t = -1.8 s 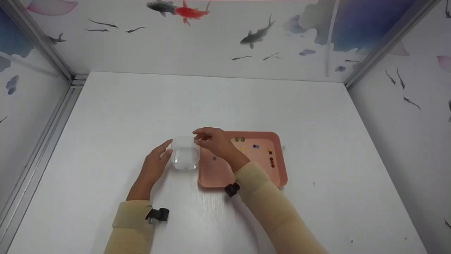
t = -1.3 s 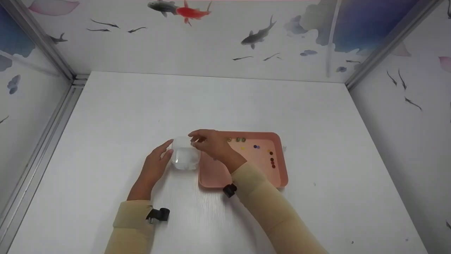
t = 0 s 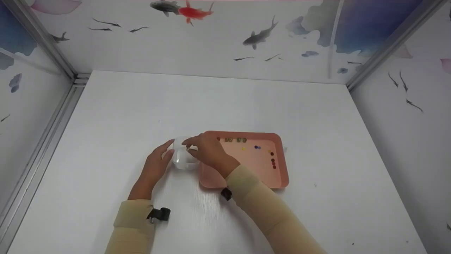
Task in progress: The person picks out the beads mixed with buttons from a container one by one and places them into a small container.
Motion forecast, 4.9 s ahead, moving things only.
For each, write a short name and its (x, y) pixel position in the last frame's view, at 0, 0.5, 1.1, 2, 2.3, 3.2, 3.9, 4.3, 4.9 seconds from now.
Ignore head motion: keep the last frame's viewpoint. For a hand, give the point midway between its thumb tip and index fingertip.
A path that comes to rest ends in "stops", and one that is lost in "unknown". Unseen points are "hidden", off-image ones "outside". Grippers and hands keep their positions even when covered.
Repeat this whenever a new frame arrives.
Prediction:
green glass bead: (187, 148) hidden hidden (179, 154) stops

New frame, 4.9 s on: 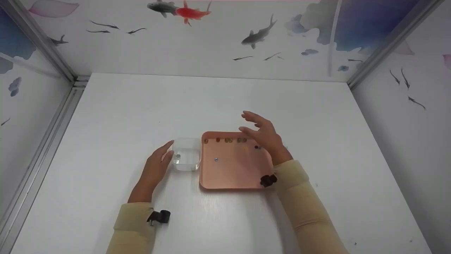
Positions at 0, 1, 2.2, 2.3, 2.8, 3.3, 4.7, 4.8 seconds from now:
right hand: (244, 121) (250, 123) (249, 133) (249, 133) (250, 137) (250, 139) stops

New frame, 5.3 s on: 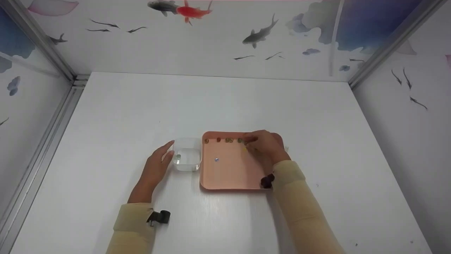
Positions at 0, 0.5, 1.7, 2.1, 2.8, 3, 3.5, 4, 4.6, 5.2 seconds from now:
green glass bead: (245, 141) (245, 141) (244, 140) (244, 138) (243, 137) (242, 136) (238, 131) (233, 128) (225, 127) (214, 130)
right hand: (249, 143) (248, 143) (247, 143) (249, 139) (246, 137) (245, 135) (242, 129) (236, 126) (229, 125) (219, 128)

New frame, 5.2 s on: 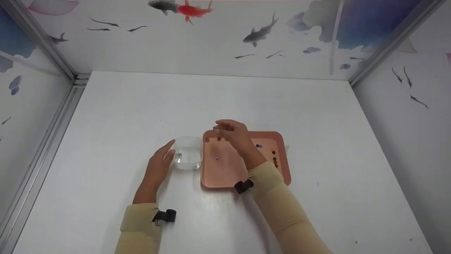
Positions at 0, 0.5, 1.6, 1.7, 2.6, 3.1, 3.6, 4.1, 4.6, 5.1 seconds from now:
green glass bead: (215, 128) (208, 131) (198, 136) (198, 137) (192, 143) (189, 146) (188, 147) (188, 149) hidden hidden
right hand: (219, 127) (212, 130) (203, 136) (202, 137) (194, 141) (192, 146) (191, 147) (190, 149) (190, 147) (192, 144)

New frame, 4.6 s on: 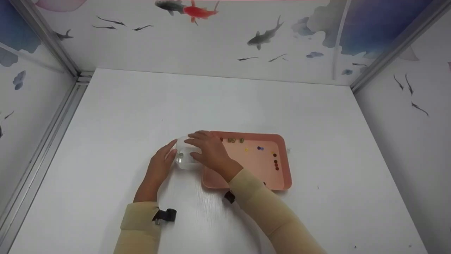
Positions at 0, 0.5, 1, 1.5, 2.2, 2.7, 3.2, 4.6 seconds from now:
right hand: (192, 147) (193, 144) (199, 142) (207, 140) (218, 138) (224, 134) (230, 131) (246, 124)

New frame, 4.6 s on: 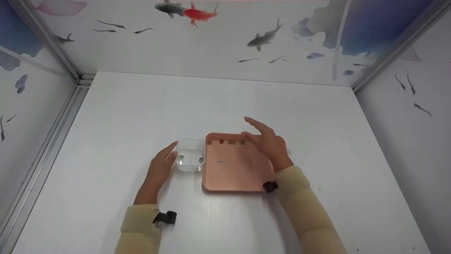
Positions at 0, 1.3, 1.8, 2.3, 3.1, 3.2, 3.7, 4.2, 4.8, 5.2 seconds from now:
right hand: (246, 126) (251, 124) (250, 126) (250, 130) (248, 141) (248, 142) (246, 144) stops

